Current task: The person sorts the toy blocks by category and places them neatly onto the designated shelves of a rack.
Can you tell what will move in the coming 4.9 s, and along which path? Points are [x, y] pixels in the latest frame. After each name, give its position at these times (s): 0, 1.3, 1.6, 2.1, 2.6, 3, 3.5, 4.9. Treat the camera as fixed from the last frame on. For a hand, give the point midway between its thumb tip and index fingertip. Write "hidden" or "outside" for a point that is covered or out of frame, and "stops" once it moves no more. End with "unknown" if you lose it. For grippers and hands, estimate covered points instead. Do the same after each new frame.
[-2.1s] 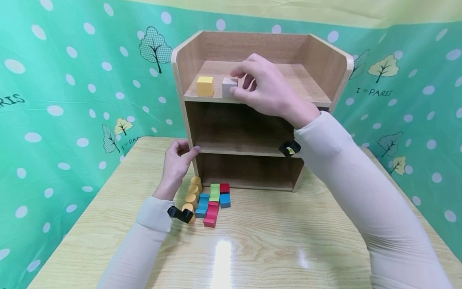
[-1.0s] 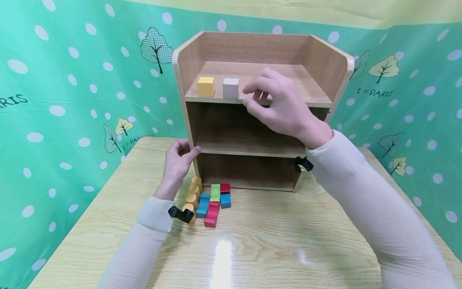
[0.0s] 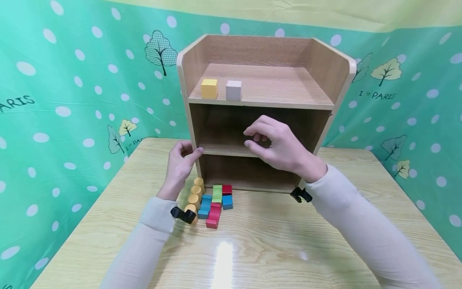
right hand: [244, 141] [233, 171] [230, 176] [228, 182] [226, 187] [224, 193] [223, 200] [223, 206]

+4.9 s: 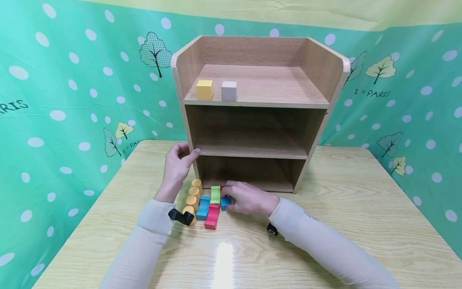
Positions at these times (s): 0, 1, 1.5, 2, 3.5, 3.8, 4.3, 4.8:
blue cube block: [226, 203] [229, 204] [231, 199] [235, 193] [245, 169] [247, 159] [250, 141] [252, 122]
right hand: [221, 206] [222, 206] [225, 201] [229, 196] [240, 171] [242, 161] [245, 142] [247, 120]

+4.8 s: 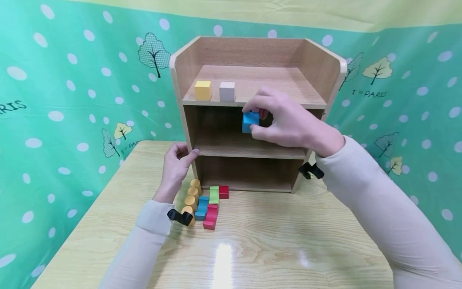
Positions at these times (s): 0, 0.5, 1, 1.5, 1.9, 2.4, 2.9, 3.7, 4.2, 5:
blue cube block: [250, 122] [251, 103] [252, 94] stops
right hand: [245, 120] [247, 99] [248, 88] [247, 86] [247, 86] [247, 85] [251, 82] [261, 93] [255, 116] [242, 158]

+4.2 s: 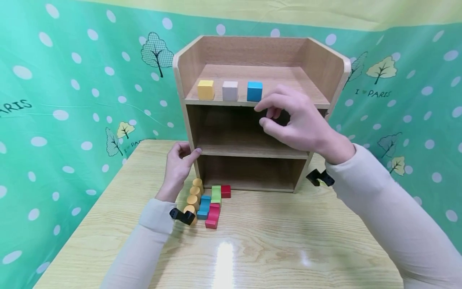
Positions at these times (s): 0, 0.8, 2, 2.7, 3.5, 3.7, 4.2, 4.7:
right hand: [258, 116] [245, 158] [235, 181] [230, 187] [226, 188] [224, 189] [221, 192] [220, 193]

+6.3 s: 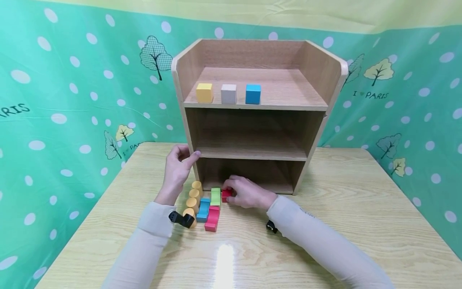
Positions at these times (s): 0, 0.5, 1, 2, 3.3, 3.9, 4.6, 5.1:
red cube block: [227, 195] [227, 196] [227, 196] [228, 194] [234, 189] [239, 182] [247, 171] [258, 161]
right hand: [221, 197] [221, 198] [221, 198] [222, 195] [229, 191] [234, 184] [243, 173] [253, 163]

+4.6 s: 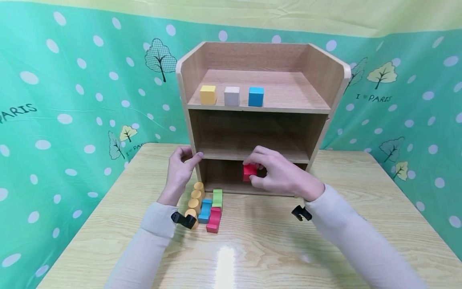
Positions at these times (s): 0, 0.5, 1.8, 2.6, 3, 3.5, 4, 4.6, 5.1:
red cube block: [250, 173] [260, 163] [281, 116] [286, 97] stops
right hand: [246, 174] [255, 164] [279, 113] [282, 92] [281, 92] [281, 92] [280, 92] [286, 93] [292, 101]

